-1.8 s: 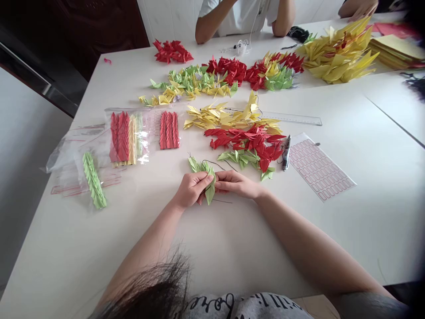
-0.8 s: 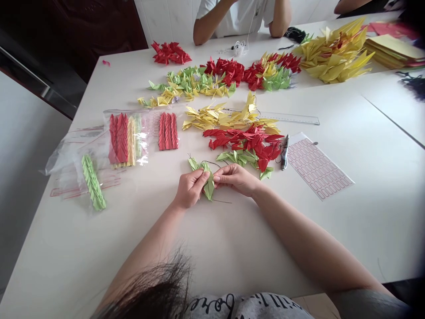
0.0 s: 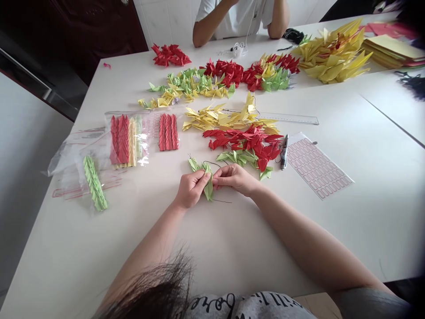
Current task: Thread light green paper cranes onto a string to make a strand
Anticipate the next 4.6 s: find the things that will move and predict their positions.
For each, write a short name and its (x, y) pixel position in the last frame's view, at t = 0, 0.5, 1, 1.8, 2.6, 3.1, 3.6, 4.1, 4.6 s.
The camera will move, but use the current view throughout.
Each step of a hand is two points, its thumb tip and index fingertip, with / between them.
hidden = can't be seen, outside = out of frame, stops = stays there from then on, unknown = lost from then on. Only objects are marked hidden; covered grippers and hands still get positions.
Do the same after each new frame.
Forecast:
left hand: (210, 173)/(199, 188) (206, 169)/(198, 185) (211, 170)/(209, 179) stops
right hand: (211, 183)/(212, 183) (208, 182)/(211, 178) (213, 175)/(207, 176) (209, 173)/(210, 175) (213, 177)/(208, 175) (213, 175)/(209, 175) (211, 173)/(215, 177) (212, 173)/(216, 177) (213, 170)/(219, 178)

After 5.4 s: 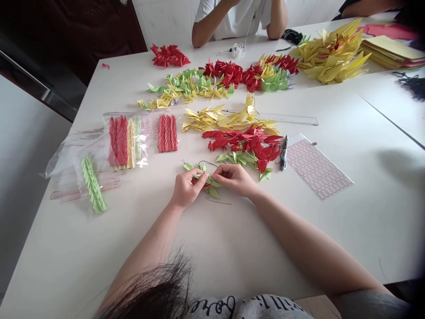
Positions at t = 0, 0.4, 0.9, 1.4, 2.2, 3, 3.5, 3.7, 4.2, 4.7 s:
left hand: (211, 174)/(208, 179) (209, 172)/(207, 178) (208, 172)/(206, 177) (203, 169)/(203, 177) (197, 164)/(196, 168) (191, 163)/(191, 172) (203, 171)/(211, 177) (208, 173)/(212, 178) (211, 176)/(213, 179) (212, 175)/(205, 183)
right hand: (211, 177)/(216, 182) (210, 177)/(216, 182) (210, 177)/(215, 181) (215, 170)/(216, 172) (211, 175)/(211, 158) (210, 178)/(209, 172) (213, 174)/(209, 173) (213, 174)/(210, 174) (216, 176)/(213, 178) (214, 175)/(216, 179)

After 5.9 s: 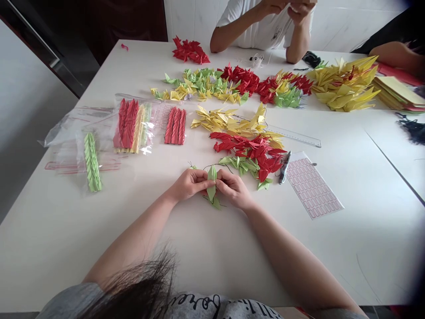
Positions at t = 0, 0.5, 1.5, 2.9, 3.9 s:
left hand: (218, 187)/(213, 187) (219, 193)/(214, 192) (211, 172)/(209, 184) (212, 170)/(209, 181) (214, 177)/(209, 185)
right hand: (214, 180)/(220, 187) (216, 177)/(219, 190) (215, 181)/(218, 182) (213, 179)/(213, 176) (213, 178)/(216, 180)

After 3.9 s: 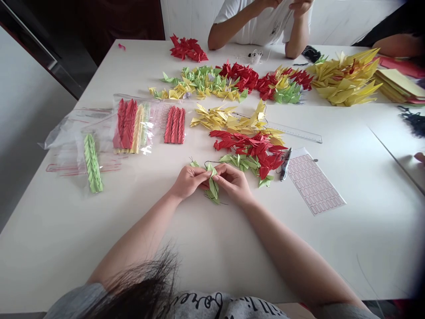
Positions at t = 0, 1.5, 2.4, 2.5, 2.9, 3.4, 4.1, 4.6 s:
left hand: (214, 175)/(210, 184) (215, 170)/(215, 177) (212, 168)/(208, 178) (215, 171)/(208, 179) (219, 177)/(206, 186) (211, 169)/(203, 179) (213, 170)/(207, 181) (218, 176)/(214, 178)
right hand: (213, 176)/(216, 179) (216, 171)/(219, 170) (218, 176)/(214, 163) (215, 176)/(212, 168) (223, 166)/(220, 168) (217, 177)/(215, 170) (211, 179)/(216, 179) (213, 175)/(220, 175)

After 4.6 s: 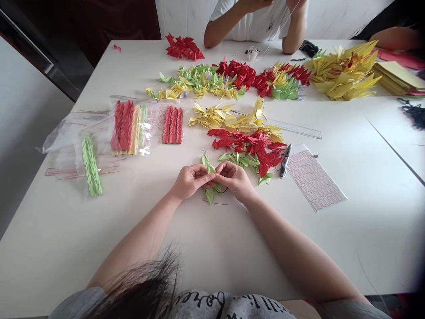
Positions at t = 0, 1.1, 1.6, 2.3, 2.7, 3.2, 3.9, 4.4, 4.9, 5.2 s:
left hand: (217, 176)/(213, 177) (220, 183)/(213, 185) (211, 165)/(209, 177) (209, 169)/(201, 185) (212, 173)/(208, 181) (212, 171)/(209, 171) (210, 168)/(210, 173) (210, 168)/(209, 176) stops

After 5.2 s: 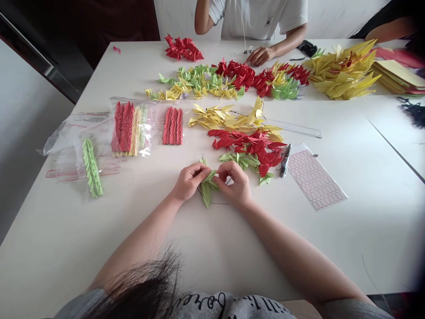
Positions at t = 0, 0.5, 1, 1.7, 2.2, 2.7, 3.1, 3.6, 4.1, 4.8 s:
light green paper cranes on a black string: (208, 182) (208, 182) (208, 185) (206, 184) (210, 170) stops
left hand: (212, 169)/(208, 177) (212, 168)/(209, 176) (215, 174)/(212, 176) (213, 172)/(209, 174) (205, 170)/(209, 172) (208, 172)/(211, 175) (209, 173)/(213, 176) (212, 175)/(217, 174) (211, 174)/(213, 174) (210, 173)/(215, 171)

